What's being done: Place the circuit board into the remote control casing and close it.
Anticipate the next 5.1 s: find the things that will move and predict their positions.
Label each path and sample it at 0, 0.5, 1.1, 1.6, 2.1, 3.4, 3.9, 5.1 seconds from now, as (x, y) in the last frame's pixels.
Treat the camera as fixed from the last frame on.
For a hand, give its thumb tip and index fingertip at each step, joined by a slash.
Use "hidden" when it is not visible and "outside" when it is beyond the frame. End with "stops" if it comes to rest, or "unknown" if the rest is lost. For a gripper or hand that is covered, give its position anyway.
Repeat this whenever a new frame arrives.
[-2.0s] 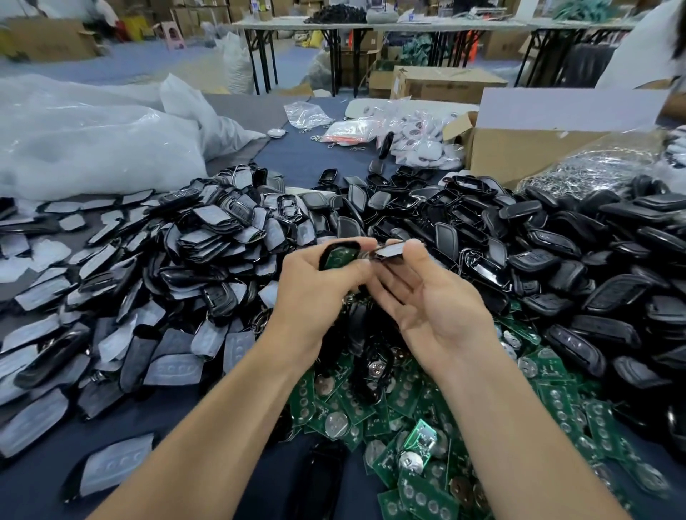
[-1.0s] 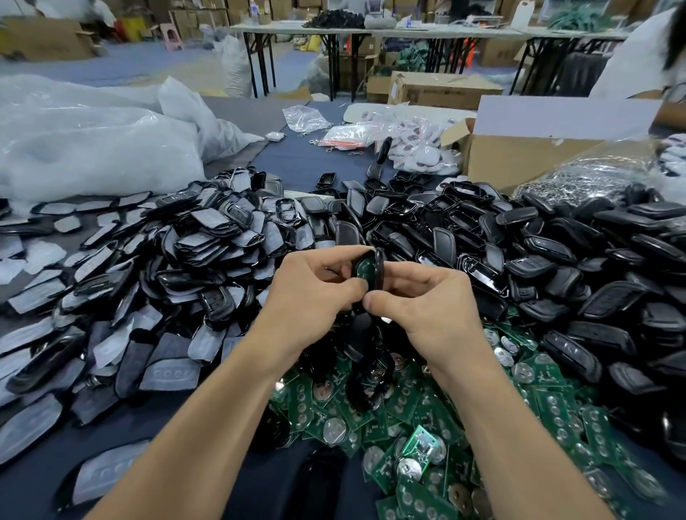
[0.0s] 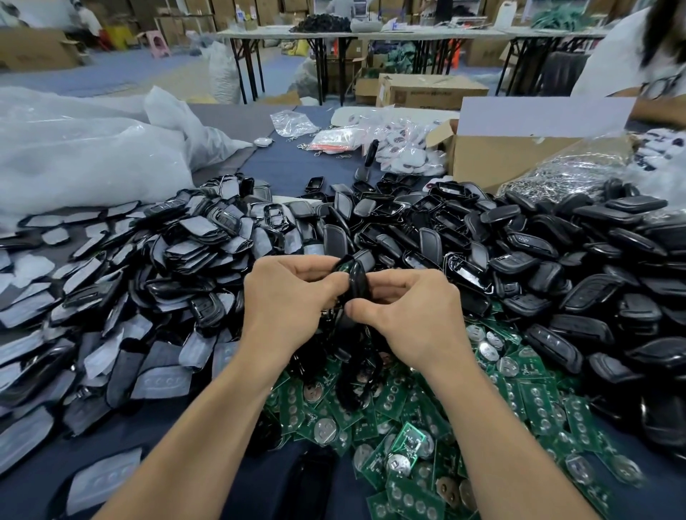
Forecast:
black remote casing with circuit board: (347, 279) (354, 281) (360, 280) (356, 276) (364, 286) (359, 276) (363, 261) hidden
black remote cover with button pad: (359, 282) (364, 283) (366, 282) (360, 277) (363, 284) (359, 273) (365, 260) hidden
left hand: (349, 275)/(346, 257) (352, 301)/(362, 258) (362, 299)/(364, 254) (371, 281)/(365, 257) (346, 267)/(354, 258) (357, 277)/(367, 261) (360, 269)/(364, 246) (333, 247)/(349, 247)
right hand: (340, 309)/(348, 287) (345, 309)/(356, 292) (351, 308)/(351, 272) (354, 304)/(340, 278) (357, 302)/(352, 266) (368, 286)/(366, 268) (368, 278)/(366, 255) (449, 296)/(440, 268)

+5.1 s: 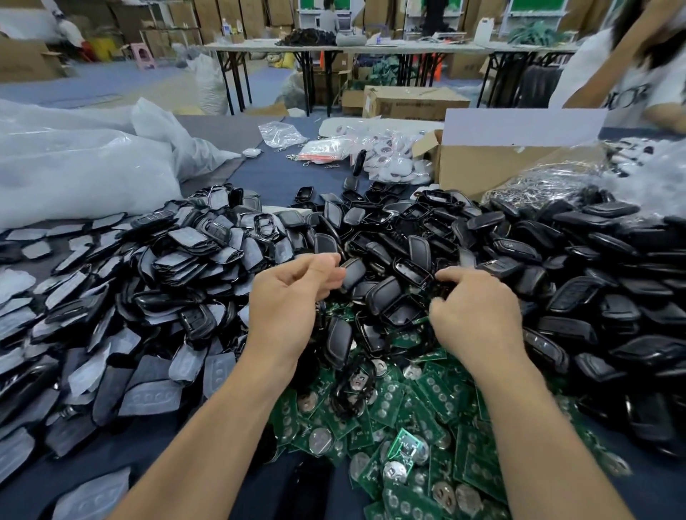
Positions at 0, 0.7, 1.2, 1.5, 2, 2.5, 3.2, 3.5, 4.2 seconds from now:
black remote casing: hidden (377, 284) (359, 288) (358, 282) (363, 290) (361, 295) (367, 298) (360, 272) (370, 281)
green circuit board: hidden hidden hidden (444, 315) (392, 291) (386, 296) (391, 279) (380, 275) (376, 279)
left hand: (325, 255)/(341, 255) (373, 294)/(379, 261) (352, 275)/(350, 263) (351, 276)/(346, 256) (358, 283)/(352, 259) (360, 293)/(367, 293) (356, 286)/(364, 290) (343, 277)/(346, 271) (353, 283)/(357, 276)
right hand: (439, 301)/(430, 274) (400, 254)/(392, 288) (433, 324)/(427, 326) (437, 302)/(430, 308) (401, 290)/(381, 268) (391, 303)/(371, 276) (391, 270)/(394, 265) (387, 266)/(389, 260) (384, 265)/(392, 272)

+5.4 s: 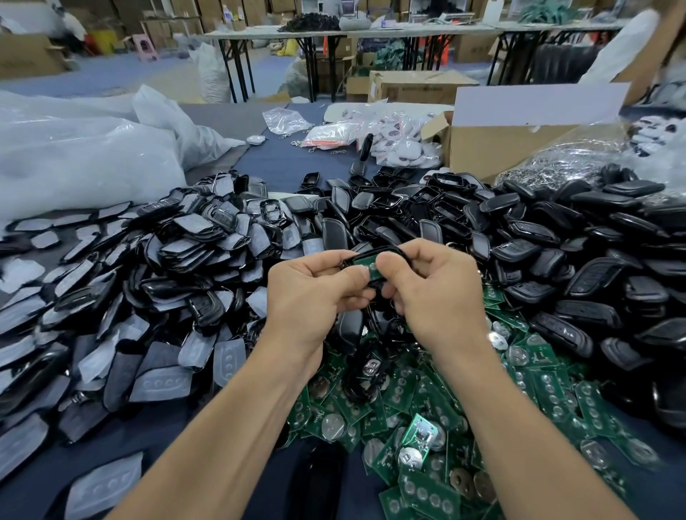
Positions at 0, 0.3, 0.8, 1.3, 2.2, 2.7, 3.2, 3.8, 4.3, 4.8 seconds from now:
black remote casing: (376, 263) (372, 272) (343, 257) (232, 223) (329, 278) (336, 258) (349, 265) (363, 266) (335, 257) (351, 258)
green circuit board: (375, 267) (370, 276) (344, 254) (229, 218) (301, 242) (340, 255) (351, 264) (367, 261) (338, 255) (353, 255)
black remote cover with button pad: hidden hidden hidden hidden (365, 269) (372, 272) (371, 269) (381, 268) (377, 267) (366, 265)
left hand: (367, 274)/(357, 256) (369, 286)/(370, 269) (344, 259)/(347, 235) (246, 229)/(227, 222) (333, 278)/(333, 237) (353, 271)/(347, 252) (367, 271)/(362, 248) (371, 272)/(381, 247) (344, 242)/(341, 224) (360, 257)/(357, 236)
right hand: (380, 253)/(382, 265) (377, 263)/(374, 272) (374, 272)/(367, 264) (310, 259)/(307, 249) (377, 272)/(375, 249) (384, 273)/(384, 262) (371, 257)/(359, 271) (383, 253)/(373, 259) (380, 270)/(370, 252) (354, 280)/(359, 256)

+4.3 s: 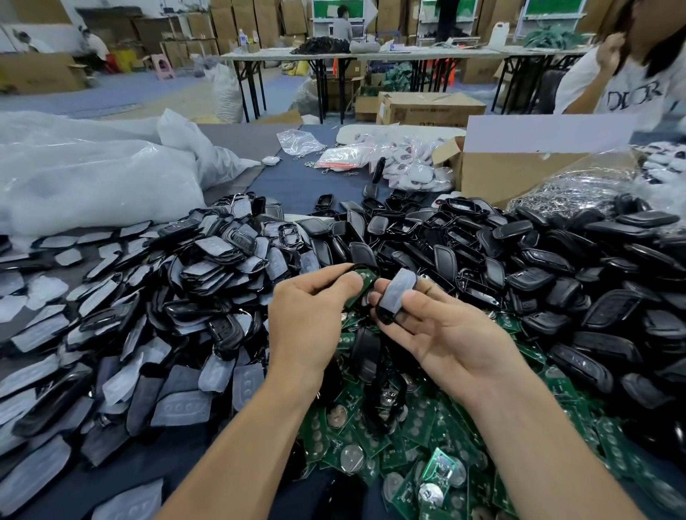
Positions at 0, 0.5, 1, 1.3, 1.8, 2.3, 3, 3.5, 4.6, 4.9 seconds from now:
black remote casing: (356, 285) (371, 287) (388, 291) (385, 301) (386, 303) (387, 309) (383, 307) (388, 302) (365, 304) (368, 300)
green circuit board: (358, 284) (373, 283) hidden hidden hidden hidden hidden hidden hidden hidden
black remote cover with button pad: (396, 295) (385, 293) (395, 291) (391, 301) (392, 303) (390, 309) (383, 304) (389, 299) (368, 303) (369, 299)
left hand: (365, 271)/(362, 254) (379, 286)/(377, 265) (386, 310)/(391, 273) (380, 324)/(386, 276) (383, 321)/(387, 277) (372, 289)/(383, 279) (368, 282)/(376, 278) (381, 297)/(387, 280) (353, 267)/(386, 288) (332, 252)/(379, 273)
right hand: (399, 299)/(388, 279) (373, 308)/(378, 285) (384, 316)/(389, 285) (390, 325)/(381, 282) (383, 328)/(381, 288) (378, 325)/(372, 276) (388, 303)/(383, 293) (386, 311)/(380, 291) (357, 318)/(354, 321) (372, 310)/(362, 309)

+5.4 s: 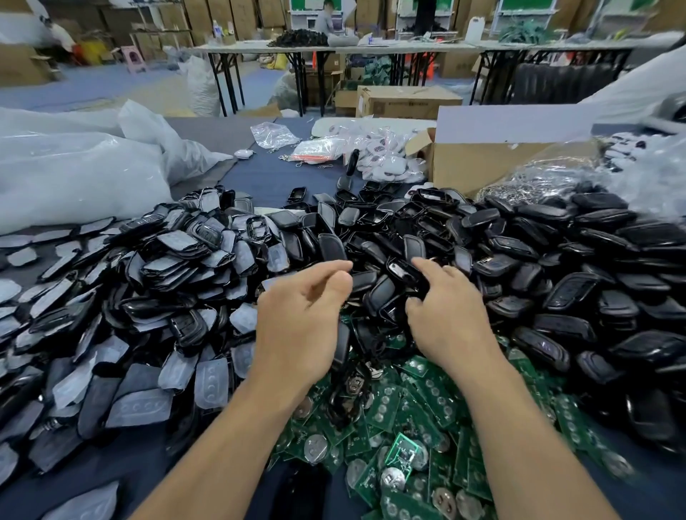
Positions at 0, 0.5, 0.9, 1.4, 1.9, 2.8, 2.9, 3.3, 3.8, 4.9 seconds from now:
black remote casing: (407, 274) (434, 254) (395, 269) (366, 259) (350, 276) (363, 284) (357, 277) (363, 294) (354, 294) (368, 286)
green circuit board: hidden hidden hidden hidden hidden (406, 266) (402, 262) (405, 259) (382, 278) (374, 285)
left hand: (340, 271)/(354, 259) (385, 318)/(383, 251) (359, 265)/(371, 247) (363, 266)/(379, 234) (342, 273)/(351, 247) (351, 277)/(369, 267) (351, 283)/(371, 270) (354, 291)/(357, 274) (354, 311)/(368, 269) (352, 292)/(357, 270)
right hand: (416, 296)/(412, 261) (434, 260)/(420, 249) (402, 282)/(414, 270) (366, 279)/(365, 274) (392, 337)/(396, 334) (397, 265)/(387, 235) (398, 262)/(394, 233) (402, 271)/(409, 257) (384, 278)/(386, 260) (381, 278)/(390, 283)

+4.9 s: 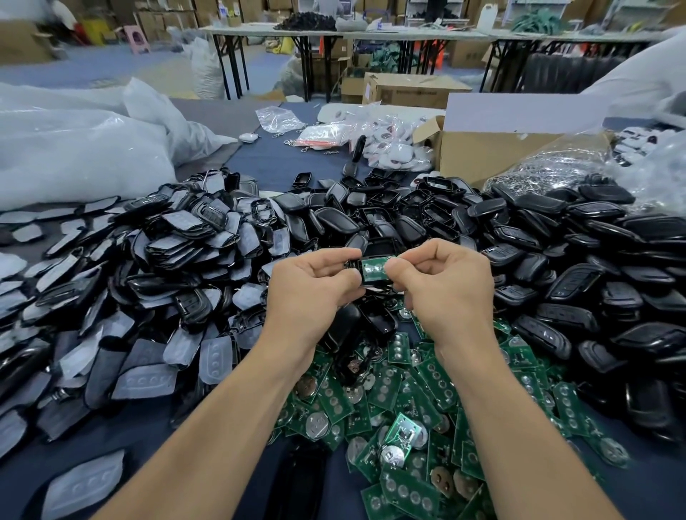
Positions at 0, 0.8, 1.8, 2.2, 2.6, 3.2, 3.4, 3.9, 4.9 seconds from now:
black remote casing: (373, 270) (371, 273) (357, 264) (168, 228) (187, 231) (314, 257) (316, 270) (324, 269) (294, 258)
green circuit board: (378, 269) (374, 272) (359, 261) (164, 224) (189, 231) (312, 252) (318, 263) hidden hidden
black remote cover with button pad: hidden hidden hidden hidden hidden (364, 253) (384, 247) (375, 250) (373, 252)
left hand: (357, 276)/(362, 254) (357, 274)/(362, 256) (353, 260)/(362, 242) (179, 233)/(177, 228) (191, 236)/(190, 230) (321, 273)/(329, 258) (324, 290)/(325, 273) (362, 270)/(360, 269) (276, 212)/(325, 244)
right hand: (386, 262)/(394, 268) (383, 264)/(393, 273) (373, 270)/(373, 260) (299, 266)/(271, 262) (287, 265)/(259, 261) (361, 261)/(365, 252) (383, 260)/(391, 250) (370, 262)/(379, 254) (380, 246)/(344, 251)

